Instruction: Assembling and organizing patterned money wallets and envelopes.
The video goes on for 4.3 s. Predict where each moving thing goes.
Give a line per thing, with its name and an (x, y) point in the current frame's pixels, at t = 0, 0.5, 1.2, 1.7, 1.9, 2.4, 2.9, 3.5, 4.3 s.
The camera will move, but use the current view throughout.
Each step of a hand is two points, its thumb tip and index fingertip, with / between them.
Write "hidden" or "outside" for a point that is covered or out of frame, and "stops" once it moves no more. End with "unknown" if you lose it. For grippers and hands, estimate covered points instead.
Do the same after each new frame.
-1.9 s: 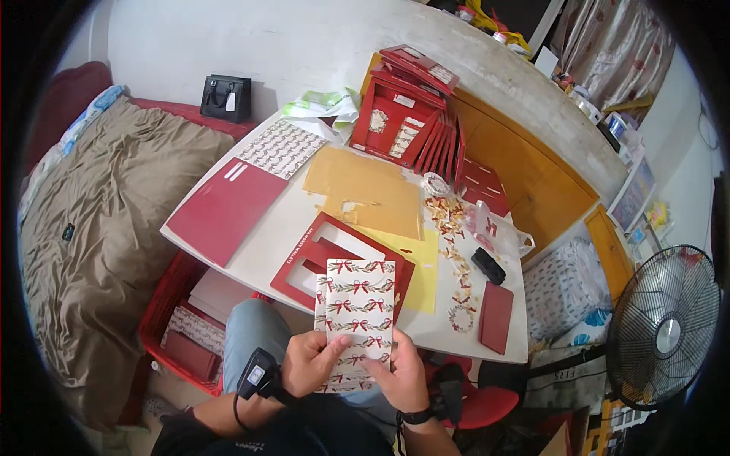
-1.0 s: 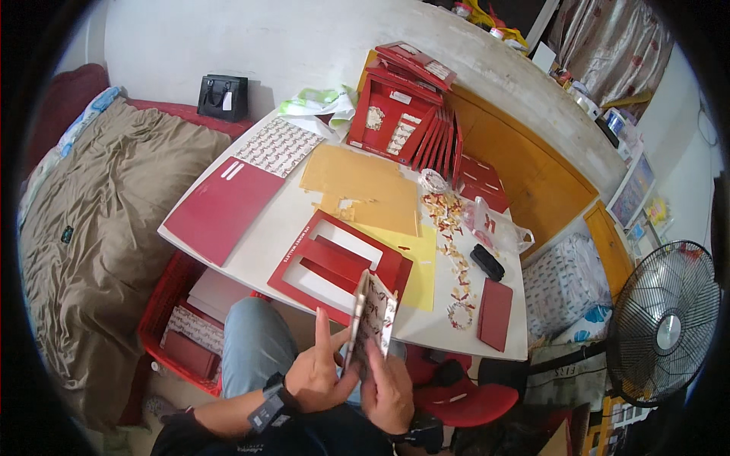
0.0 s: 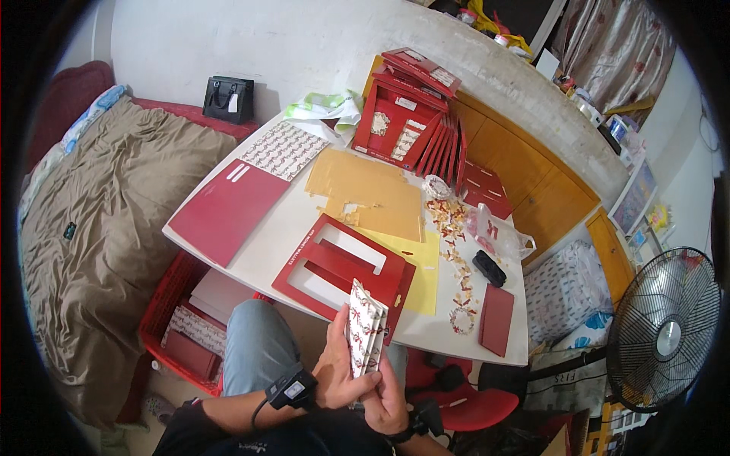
bunch of bow-patterned money wallets: (365, 331) (349, 345) (340, 349) (349, 353) (362, 362) (355, 364) stops
left hand: (374, 377)/(339, 307) (355, 384)/(352, 313) (331, 367)/(355, 328) (355, 370)/(345, 317) (363, 389)/(350, 325) (360, 388)/(351, 330) (364, 386)/(357, 334) (362, 385)/(354, 336) (360, 388)/(351, 335)
right hand: (365, 380)/(380, 343) (360, 406)/(362, 335) (337, 384)/(353, 322) (357, 380)/(381, 335) (370, 378)/(390, 342) (488, 347)/(499, 337) (484, 341)/(499, 333) (482, 350)/(499, 339) (495, 351)/(494, 347)

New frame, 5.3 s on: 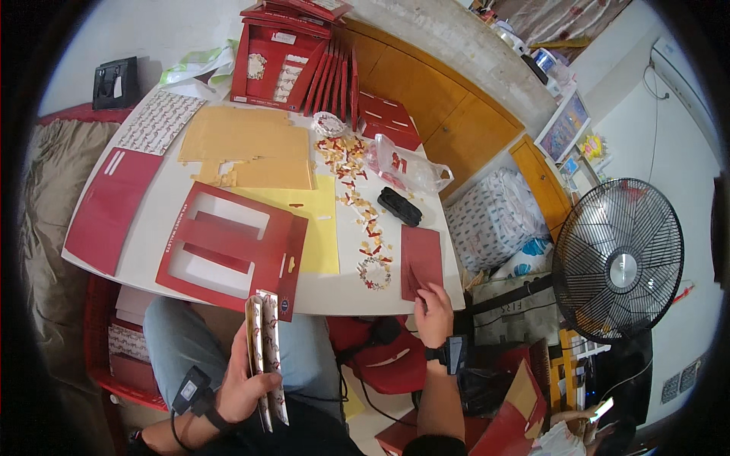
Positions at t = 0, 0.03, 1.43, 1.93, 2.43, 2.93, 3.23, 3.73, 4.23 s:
bunch of bow-patterned money wallets: (265, 356) (265, 355) (249, 351) (246, 344) (312, 328) (346, 272) (353, 275) (354, 279) (262, 373)
bunch of dark red envelopes: (422, 263) (422, 263) (260, 330) (248, 345) (305, 303) (354, 254) (362, 261) hidden hidden
left hand: (275, 380)/(257, 322) (275, 380)/(258, 322) (266, 365)/(239, 319) (267, 356)/(233, 312) (322, 378)/(255, 293) (323, 286)/(318, 256) (327, 281)/(321, 241) (326, 290)/(319, 238) (234, 324)/(246, 295)
right hand: (422, 297)/(423, 290) (422, 297)/(423, 290) (300, 400)/(282, 379) (294, 429)/(283, 422) (319, 343)/(322, 317) (335, 285)/(339, 268) (341, 287)/(345, 269) (341, 298)/(343, 279) (270, 376)/(259, 356)

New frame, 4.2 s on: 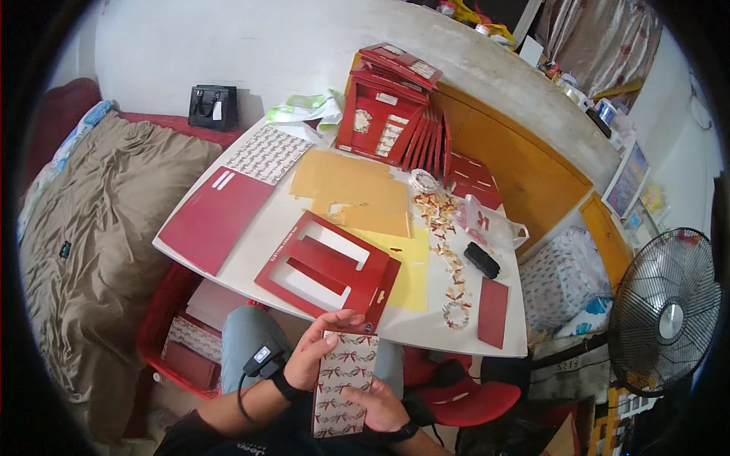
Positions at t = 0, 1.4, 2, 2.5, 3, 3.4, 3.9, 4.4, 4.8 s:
bunch of bow-patterned money wallets: (344, 383) (347, 378) (345, 364) (338, 356) (323, 342) (327, 341) (319, 341) (339, 358) (339, 364)
tiny adhesive pad: hidden hidden hidden hidden hidden hidden (369, 223) (342, 323) (346, 328)
left hand: (337, 336)/(349, 315) (335, 387)/(346, 380) (337, 368)/(345, 356) (326, 359)/(336, 350) (311, 346)/(323, 332) (315, 345)/(327, 332) (315, 347)/(307, 310) (335, 364)/(326, 320) (336, 371)/(326, 325)
right hand: (348, 389)/(341, 370) (353, 383)/(347, 369) (447, 317)/(450, 313) (408, 235)/(411, 237) (367, 210)/(369, 209) (367, 210)/(369, 209) (379, 226)/(380, 226) (351, 336)/(347, 321) (353, 346)/(345, 334)

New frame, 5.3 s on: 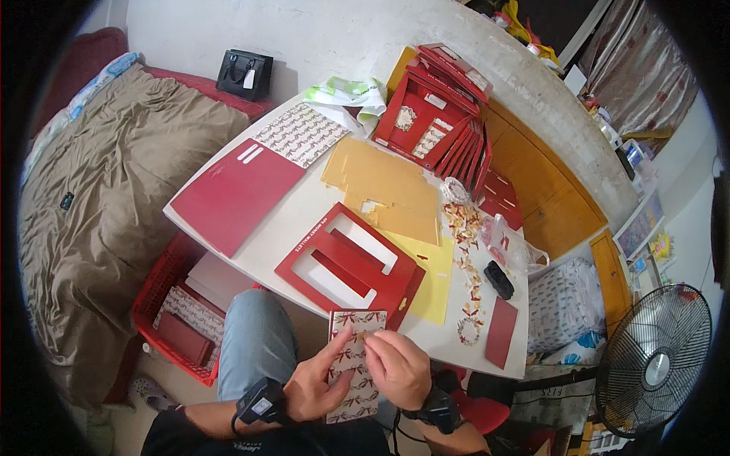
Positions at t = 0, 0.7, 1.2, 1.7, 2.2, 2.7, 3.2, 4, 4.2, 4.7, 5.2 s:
bunch of bow-patterned money wallets: (354, 367) (356, 367) (363, 365) (361, 372) (354, 366) (355, 361) (357, 341) (362, 335) (367, 337) (375, 319) (363, 338)
small red greeting label: hidden hidden hidden hidden hidden hidden hidden hidden hidden (398, 321) (373, 347)
left hand: (351, 377)/(346, 328) (354, 378)/(351, 330) (355, 375)/(354, 328) (347, 375)/(357, 366) (341, 370)/(351, 365) (342, 364)/(352, 355) (341, 352)/(352, 340) (351, 347)/(359, 337) (355, 345)/(366, 339) (380, 338)/(379, 318) (364, 350)/(366, 336)
right hand: (369, 352)/(370, 339) (370, 350)/(370, 336) (390, 336)/(394, 329) (479, 283)/(478, 291) (484, 290)/(485, 291) (513, 262)/(514, 263) (503, 252)/(504, 255) (505, 249)/(504, 251) (516, 252)/(514, 253) (412, 333)/(416, 319) (380, 359)/(384, 348)

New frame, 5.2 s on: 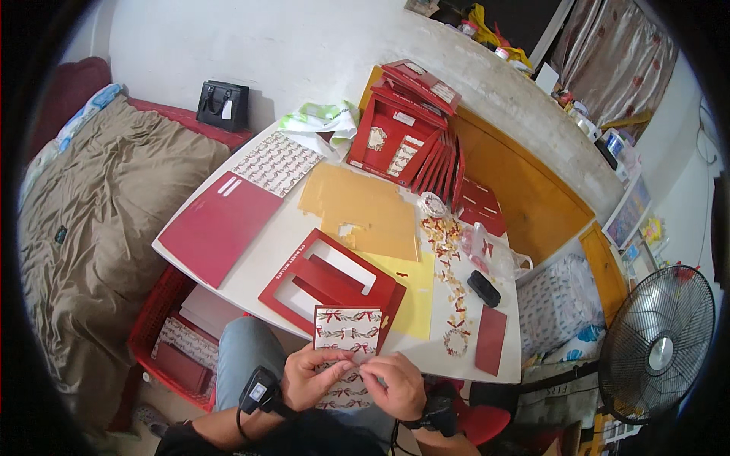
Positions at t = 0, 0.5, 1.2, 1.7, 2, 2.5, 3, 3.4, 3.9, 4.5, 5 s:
bunch of bow-patterned money wallets: (346, 357) (348, 360) (349, 373) (346, 374) (347, 372) (358, 381) (355, 385) (355, 377) (353, 376) (356, 381) (355, 389)
small red greeting label: (356, 365) (350, 366) (358, 368) (362, 374) (384, 366) (377, 374) (368, 383) (370, 385) (367, 384) (361, 388) (363, 390)
left hand: (347, 368)/(348, 355) (350, 374)/(355, 359) (346, 369)/(352, 370) (351, 376)/(352, 372) (351, 377)/(352, 368) (360, 382)/(364, 377) (362, 394)/(366, 383) (360, 390)/(363, 380) (356, 388)/(358, 380) (358, 394)/(355, 385) (353, 395)/(358, 390)
right hand: (364, 376)/(365, 366) (367, 374)/(368, 366) (369, 371)/(373, 369) (378, 374)/(373, 365) (373, 374)/(374, 371) (380, 381)/(384, 376) (375, 393)/(374, 378) (369, 394)/(370, 378) (368, 392)/(369, 389) (362, 388)/(369, 384) (372, 398)/(371, 386)

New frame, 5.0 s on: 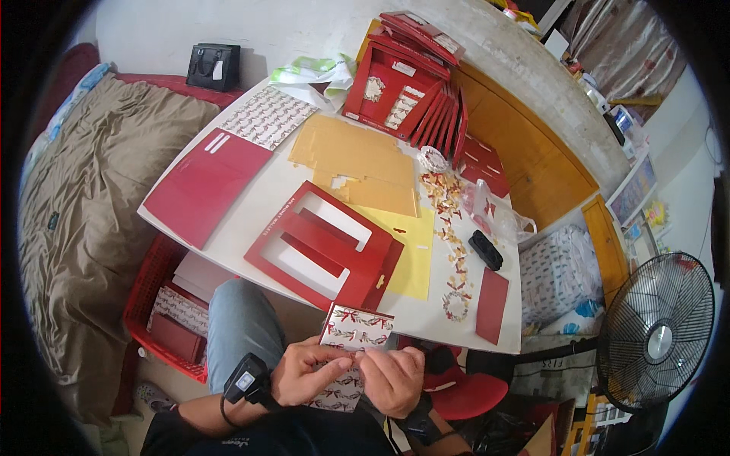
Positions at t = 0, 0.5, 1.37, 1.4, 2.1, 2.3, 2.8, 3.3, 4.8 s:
bunch of bow-patterned money wallets: (348, 357) (341, 357) (347, 356) (347, 356) (342, 367) (343, 367) (344, 373) hidden (345, 359)
small red greeting label: (356, 358) (356, 356) (357, 366) (357, 366) (354, 361) (356, 356) (358, 342) (351, 344) hidden
left hand: (345, 364)/(351, 358) (340, 357)/(344, 354) (348, 373)/(352, 362) (348, 373)/(351, 362) (341, 350)/(347, 358) (336, 356)/(346, 359) (341, 378)/(346, 327) unknown
right hand: (366, 367)/(364, 354) (364, 363)/(367, 352) (363, 370)/(370, 364) (363, 370)/(370, 364) (365, 369)/(365, 357) (368, 366)/(370, 356) (368, 354)/(371, 345) (363, 358)/(360, 349) (356, 328)/(356, 318)

